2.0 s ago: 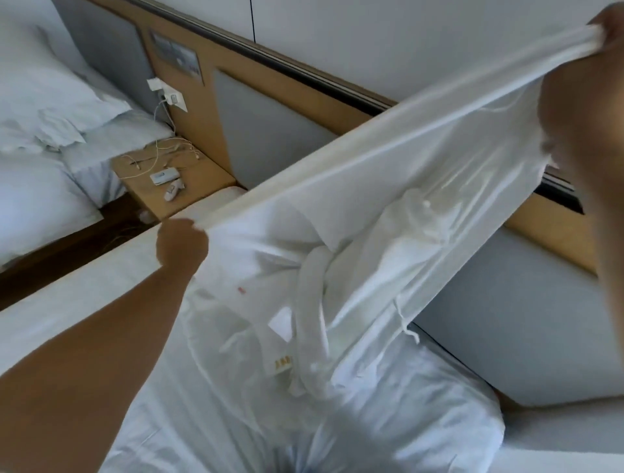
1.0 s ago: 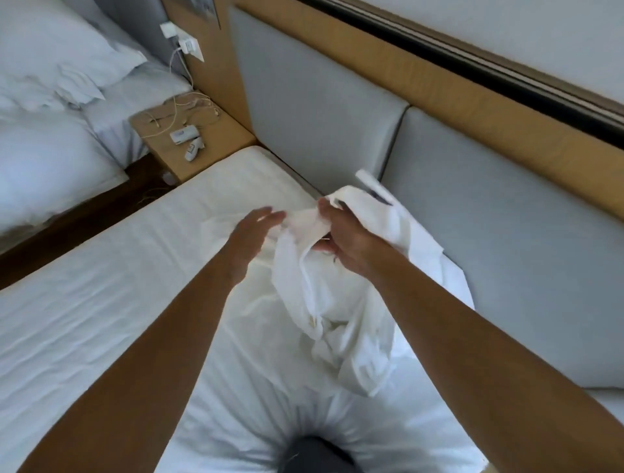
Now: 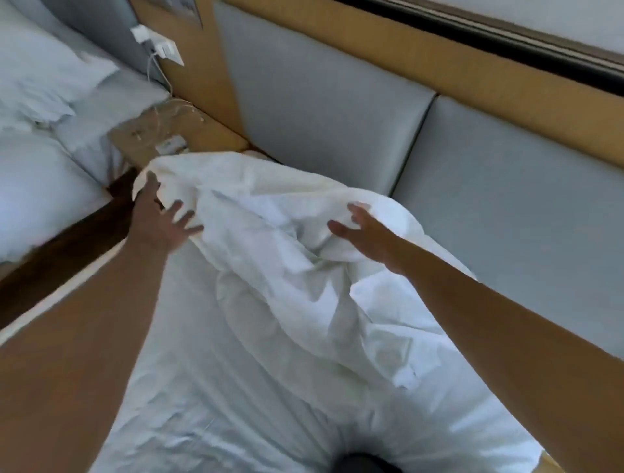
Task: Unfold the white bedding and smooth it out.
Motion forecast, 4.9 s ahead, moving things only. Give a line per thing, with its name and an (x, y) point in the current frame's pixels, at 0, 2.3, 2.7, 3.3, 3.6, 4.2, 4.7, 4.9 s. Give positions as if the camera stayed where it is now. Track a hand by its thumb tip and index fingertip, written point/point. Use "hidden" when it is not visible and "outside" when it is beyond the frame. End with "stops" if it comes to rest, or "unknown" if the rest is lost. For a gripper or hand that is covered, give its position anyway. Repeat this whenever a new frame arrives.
white duvet cover: (317, 273) (434, 329) (431, 321) (440, 318) (406, 324) (406, 315) (460, 313) (418, 303)
left hand: (156, 169)/(170, 186) (280, 277)/(285, 272) (238, 245)/(229, 257) (239, 262)/(227, 263) (245, 284)/(242, 294) (463, 271)/(472, 281) (374, 228)/(380, 232) (330, 205)/(325, 205)
right hand: (327, 218)/(345, 206) (504, 301)/(503, 276) (568, 275)/(550, 273) outside (548, 239)/(540, 248) (464, 323)/(474, 302) (622, 194)/(599, 165) (519, 241)/(521, 222)

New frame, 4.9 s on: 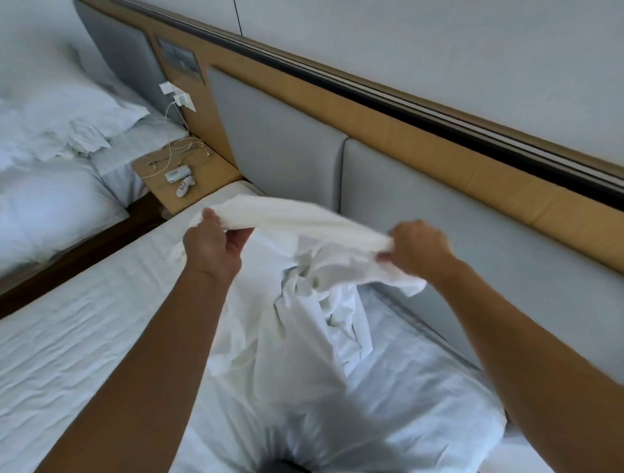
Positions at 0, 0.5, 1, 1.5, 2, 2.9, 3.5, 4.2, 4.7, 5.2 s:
white duvet cover: (288, 293) (298, 319) (274, 310) (260, 295) (274, 307) (288, 310) (255, 292) (235, 184) (229, 178) (248, 181)
left hand: (215, 209)/(220, 211) (336, 230)/(301, 199) (278, 198)/(274, 192) (205, 196)/(210, 193) (271, 237)/(257, 210) (110, 232)/(107, 220) (91, 160)/(94, 149) (98, 43)/outside outside outside
right hand: (379, 250)/(389, 236) (335, 199)/(323, 202) (283, 272)/(291, 266) (277, 286)/(285, 277) (276, 212)/(273, 210) (416, 301)/(416, 291) (304, 259)/(309, 254) (235, 3)/(234, 17) (307, 64)/(311, 59) (422, 117)/(418, 121)

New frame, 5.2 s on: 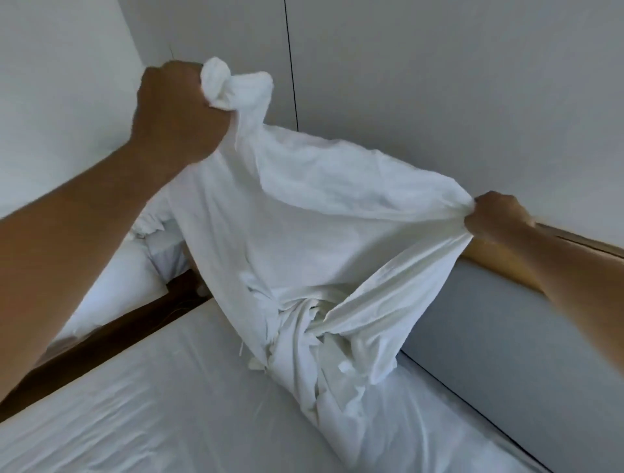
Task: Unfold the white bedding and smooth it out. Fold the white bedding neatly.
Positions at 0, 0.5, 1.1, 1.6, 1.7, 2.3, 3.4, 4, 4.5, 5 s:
white duvet cover: (312, 268) (459, 435) outside outside outside hidden hidden hidden hidden hidden
left hand: (236, 95)/(212, 115) outside outside outside outside outside unknown
right hand: (483, 222)/(477, 225) outside outside outside outside outside unknown

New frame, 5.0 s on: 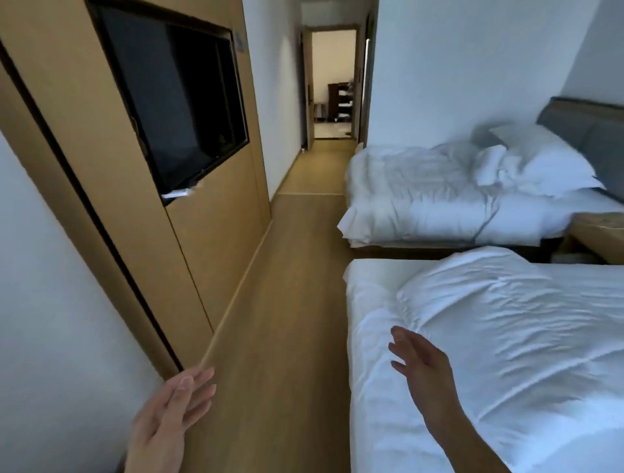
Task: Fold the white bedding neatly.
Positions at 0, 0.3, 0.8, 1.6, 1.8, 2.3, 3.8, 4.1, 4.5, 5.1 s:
white quilt: (522, 356) (522, 356) (522, 356) (485, 351) (475, 358) (460, 346) outside (606, 401) (574, 383) (485, 329)
left hand: (191, 379)/(204, 371) (259, 256)/(268, 256) (381, 216)/(385, 223) (512, 293)/(525, 291) (498, 299)/(504, 296) (453, 281)/(455, 295) (614, 296)/(611, 278) (573, 342)/(586, 330) (573, 310)/(567, 312) (437, 274)/(487, 280)
right hand: (395, 337)/(390, 330) (396, 262)/(397, 260) (444, 265)/(459, 264) unknown

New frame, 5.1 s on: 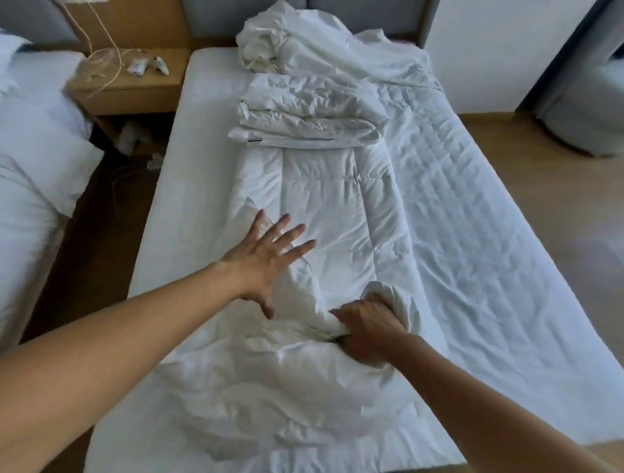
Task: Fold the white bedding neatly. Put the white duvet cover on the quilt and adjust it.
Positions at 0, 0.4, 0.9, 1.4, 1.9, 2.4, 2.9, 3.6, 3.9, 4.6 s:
white quilt: (317, 263) (320, 317) (321, 307) (314, 247) (314, 247) (314, 247) (314, 247) (314, 247) (314, 247) (317, 108)
left hand: (272, 320)/(305, 239) outside outside/(290, 448) outside outside outside outside outside outside (237, 33)/(241, 37)
right hand: (337, 334)/(345, 332) outside outside/(326, 445) outside/(332, 464) outside outside outside (147, 44)/(161, 57) (219, 58)/(233, 86) (267, 40)/(277, 47)

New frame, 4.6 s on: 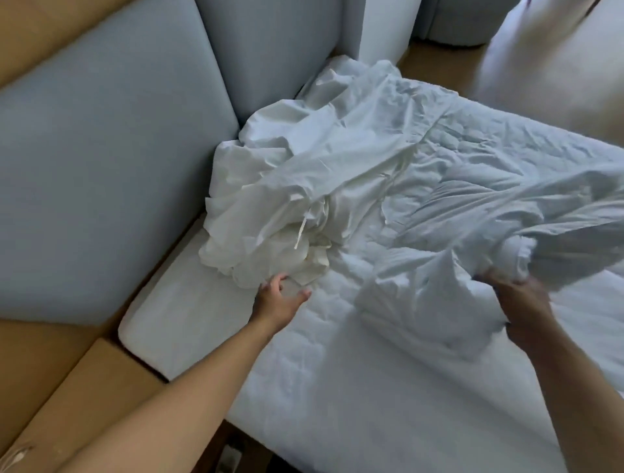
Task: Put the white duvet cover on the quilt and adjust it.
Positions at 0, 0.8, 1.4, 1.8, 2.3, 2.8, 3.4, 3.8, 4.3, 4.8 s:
white duvet cover: (312, 171) (275, 176) (203, 167) (214, 205) (244, 189) (418, 75) stops
white quilt: (517, 268) (422, 222) (400, 170) (400, 170) (420, 221) (493, 200) (528, 220) (517, 230) (545, 128) (499, 184)
left hand: (310, 290)/(288, 277) (197, 131)/(177, 134) (79, 138)/(88, 79) (125, 273)/(121, 271) (220, 264)/(222, 275) (394, 202)/(389, 201) (436, 106)/(428, 117) (440, 145)/(424, 151) outside (403, 170)/(410, 124)
right hand: (474, 283)/(482, 273) (314, 246)/(347, 219) (192, 102)/(210, 114) (234, 71)/(242, 67) (328, 276)/(329, 232) (364, 142)/(370, 120) (610, 266)/(577, 276) (617, 238)/(567, 252) outside (475, 220)/(507, 189)

